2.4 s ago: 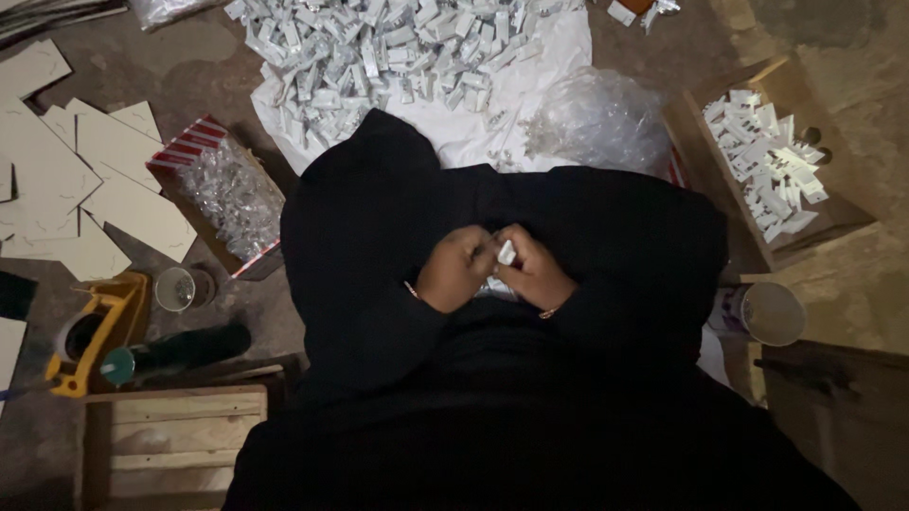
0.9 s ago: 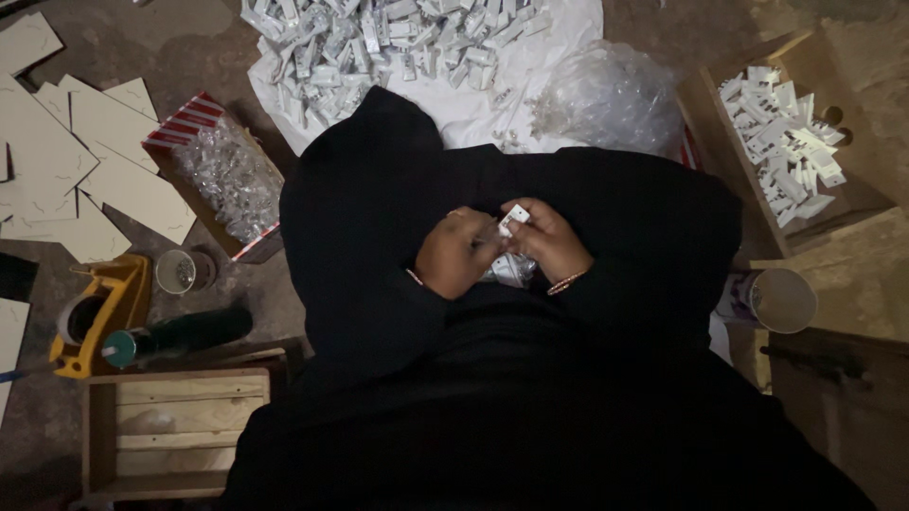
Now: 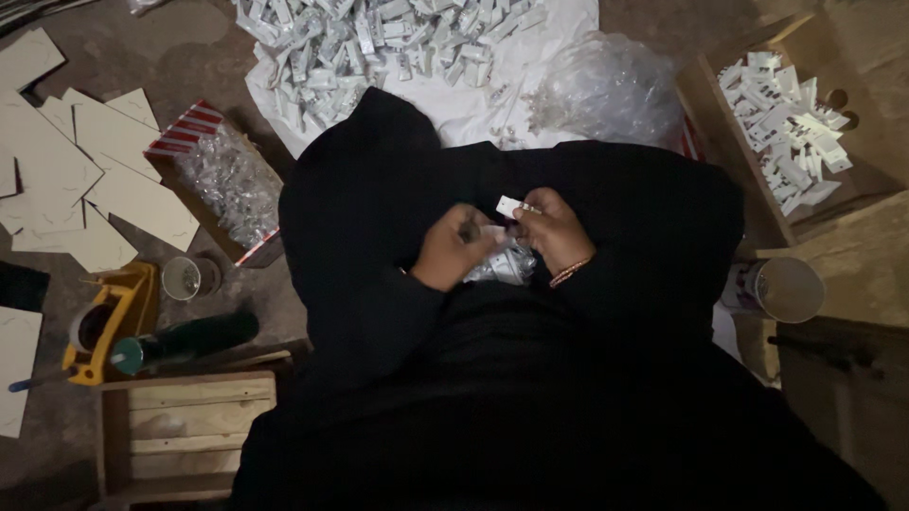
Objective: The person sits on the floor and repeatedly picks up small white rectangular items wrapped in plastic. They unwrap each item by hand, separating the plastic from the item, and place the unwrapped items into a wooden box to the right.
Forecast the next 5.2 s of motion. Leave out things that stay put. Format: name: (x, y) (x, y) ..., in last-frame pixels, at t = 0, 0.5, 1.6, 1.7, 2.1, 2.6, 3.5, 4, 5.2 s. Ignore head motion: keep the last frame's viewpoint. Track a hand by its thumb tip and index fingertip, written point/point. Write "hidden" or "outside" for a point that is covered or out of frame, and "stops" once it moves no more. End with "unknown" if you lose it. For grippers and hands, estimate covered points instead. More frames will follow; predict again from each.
small white rectangular piece: hidden hidden (489, 234) (490, 233) (507, 225) (532, 252) (529, 259) (514, 252) (495, 227)
small screwdriver: hidden hidden (477, 227) (472, 221) (472, 219) (496, 248) hidden hidden hidden
left hand: (498, 239)/(486, 230) (462, 210)/(463, 220) (481, 246)/(481, 230) (480, 244)/(479, 231) (468, 232)/(475, 234) (520, 283)/(490, 253) (527, 284)/(510, 273) (523, 274)/(498, 265) (493, 238)/(489, 204)
right hand: (517, 209)/(521, 205) (518, 213)/(524, 196) (497, 243)/(486, 228) (499, 238)/(485, 224) (519, 222)/(509, 211) (536, 214)/(518, 235) (528, 221)/(515, 242) (523, 215)/(515, 236) (490, 253)/(482, 234)

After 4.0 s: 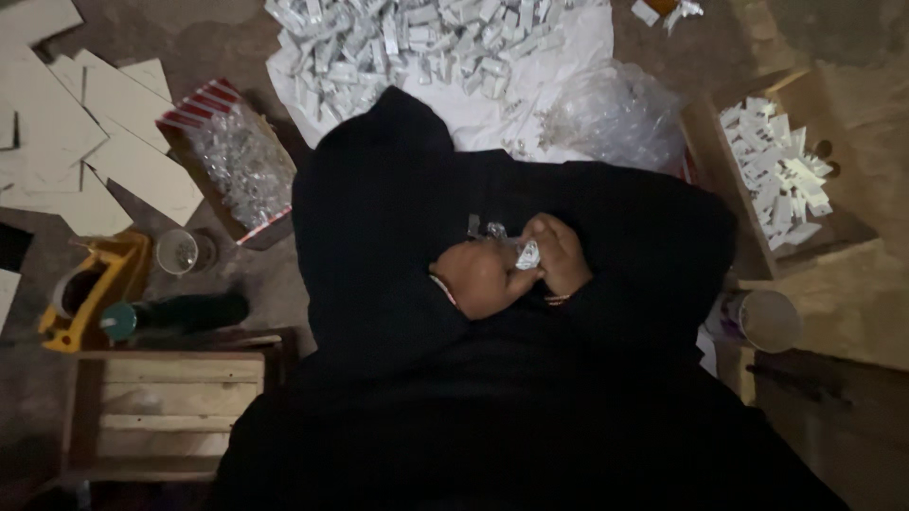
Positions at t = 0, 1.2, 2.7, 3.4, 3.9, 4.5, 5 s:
small white rectangular piece: (528, 255) (511, 230) (506, 235) (524, 229) (519, 229) (519, 235) (507, 244)
small screwdriver: hidden hidden (490, 224) (482, 228) (463, 216) (481, 241) (468, 225)
left hand: (540, 276)/(513, 266) (512, 240)/(510, 206) (493, 238)/(492, 236) (494, 240)/(488, 245) (474, 228)/(475, 230) (510, 249)/(505, 227) (488, 228)/(484, 230)
right hand: (537, 221)/(527, 241) (502, 255)/(495, 236) (502, 245)/(491, 234) (525, 231)/(517, 222) (522, 232)/(513, 224) (516, 242)/(513, 228) (515, 244)/(507, 233)

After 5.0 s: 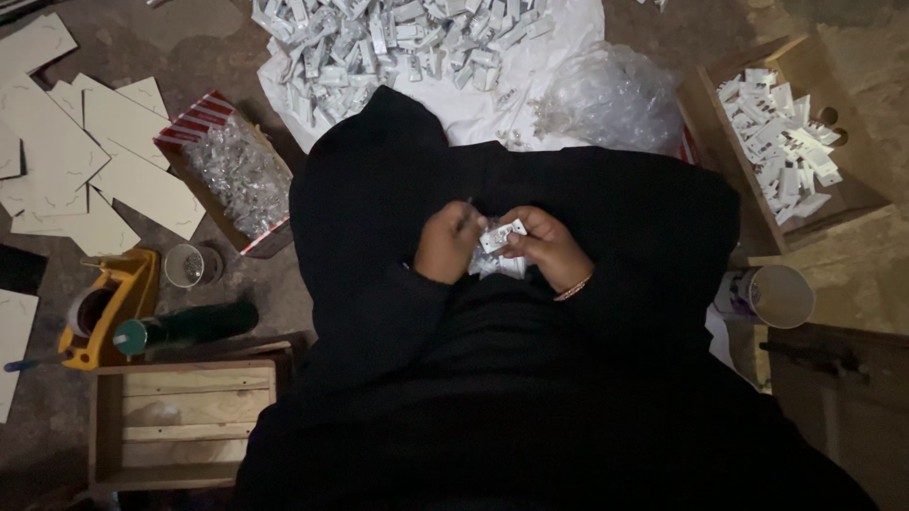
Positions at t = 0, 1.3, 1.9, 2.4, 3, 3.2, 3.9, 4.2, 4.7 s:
small white rectangular piece: (503, 236) (505, 225) (491, 219) (479, 221) (508, 238) (508, 234) (501, 243) (681, 144) hidden
small screwdriver: (463, 219) hidden hidden (441, 219) (467, 220) (473, 226) (465, 223) (448, 222) (439, 209)
left hand: (482, 221)/(479, 224) (497, 239)/(493, 236) (468, 220)/(467, 218) (458, 220)/(456, 223) (480, 230)/(482, 231) (486, 237)/(486, 231) (480, 229)/(484, 227) (467, 224)/(471, 228) (459, 209)/(466, 196)
right hand: (511, 236)/(503, 225) (506, 235)/(502, 214) (505, 254)/(499, 214) (534, 231)/(526, 219) (499, 250)/(505, 223) (500, 245)/(503, 225) (503, 251)/(506, 231) (673, 150)/(688, 137) (585, 212)/(596, 187)

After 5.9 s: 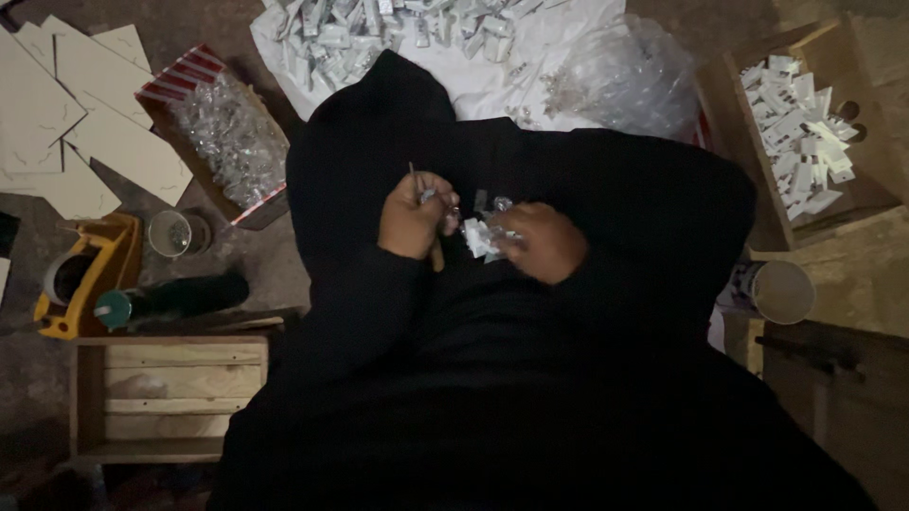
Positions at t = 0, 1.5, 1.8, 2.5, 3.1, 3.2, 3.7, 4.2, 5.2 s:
small white rectangular piece: (500, 231) (555, 108) (543, 100) (608, 59) hidden hidden hidden hidden (583, 155)
small screwdriver: (419, 196) (513, 115) (509, 105) (501, 102) (519, 91) (520, 92) (523, 95) (521, 96) (520, 149)
crumpled clear plastic wrappers: (445, 206) (533, 102) (523, 96) (584, 62) hidden hidden hidden hidden hidden
left hand: (436, 195)/(448, 189) (528, 103)/(534, 63) (529, 107)/(522, 56) (540, 94)/(523, 72) (536, 104)/(531, 78) (536, 105)/(531, 80) (536, 109)/(529, 85) (535, 113)/(526, 92) (555, 149)/(548, 119)
right hand: (502, 248)/(491, 227) (533, 127)/(532, 72) (527, 116)/(515, 80) (589, 63)/(596, 61) (653, 72)/(656, 71) (644, 73)/(652, 66) (633, 68)/(637, 47) (633, 64)/(636, 51) (602, 127)/(574, 125)

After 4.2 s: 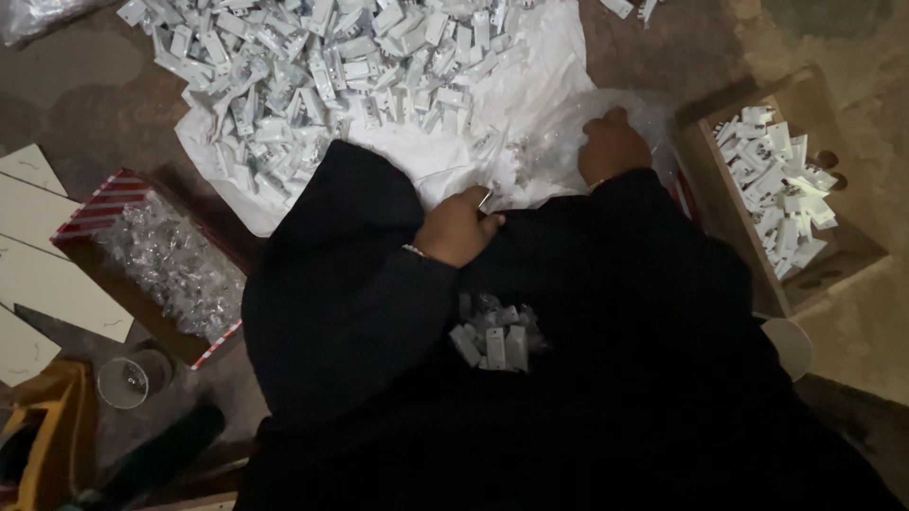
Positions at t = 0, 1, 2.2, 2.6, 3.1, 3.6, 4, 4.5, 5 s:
small white rectangular piece: hidden (556, 256) (534, 318) (543, 333) (543, 333) (540, 333) (530, 330) (520, 324) (513, 316)
small screwdriver: (483, 203) (496, 286) (525, 336) (526, 340) (526, 341) hidden hidden hidden hidden
left hand: (500, 221)/(487, 195) (533, 283)/(519, 249) (554, 371)/(511, 347) (561, 376)/(510, 348) (563, 373)/(509, 349) (555, 375)/(534, 358) (559, 370)/(521, 358) (539, 349)/(506, 345) (521, 332)/(509, 290)
right hand: (587, 144)/(587, 129) (571, 229)/(542, 226) (526, 279)/(522, 295) (522, 283)/(522, 301) (520, 288)/(521, 304) (518, 280)/(515, 299) (518, 282)/(510, 301) (523, 288)/(512, 299) (506, 305)/(484, 299)

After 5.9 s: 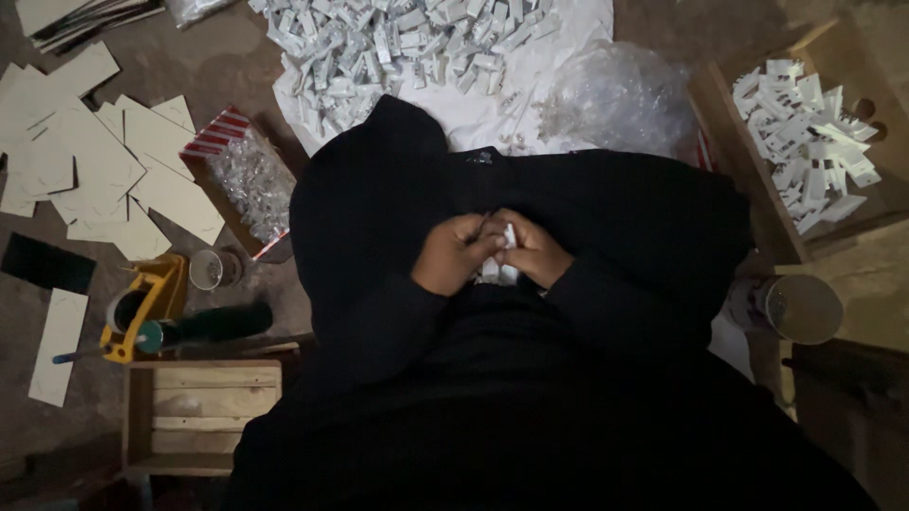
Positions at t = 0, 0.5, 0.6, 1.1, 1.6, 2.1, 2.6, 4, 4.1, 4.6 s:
small white rectangular piece: (508, 237) (527, 206) (519, 210) (506, 215) (506, 216) (508, 224) (517, 216) (690, 97) (759, 87) hidden
small screwdriver: (477, 230) (490, 256) (494, 257) (480, 238) (467, 236) (469, 236) (459, 221) hidden hidden hidden
left hand: (503, 239)/(503, 236) (498, 260)/(501, 252) (502, 265)/(505, 257) (495, 239)/(491, 226) (491, 233)/(482, 235) (479, 238)/(478, 233) (476, 227)/(479, 226) (487, 247)/(484, 233) (498, 246)/(484, 237) (478, 232)/(487, 222)
right hand: (499, 255)/(486, 229) (538, 188)/(509, 203) (535, 198)/(505, 207) (511, 210)/(495, 216) (510, 211)/(502, 212) (499, 221)/(499, 218) (507, 220)/(507, 204) (698, 106)/(701, 86) (755, 99)/(770, 73) (647, 147)/(649, 134)

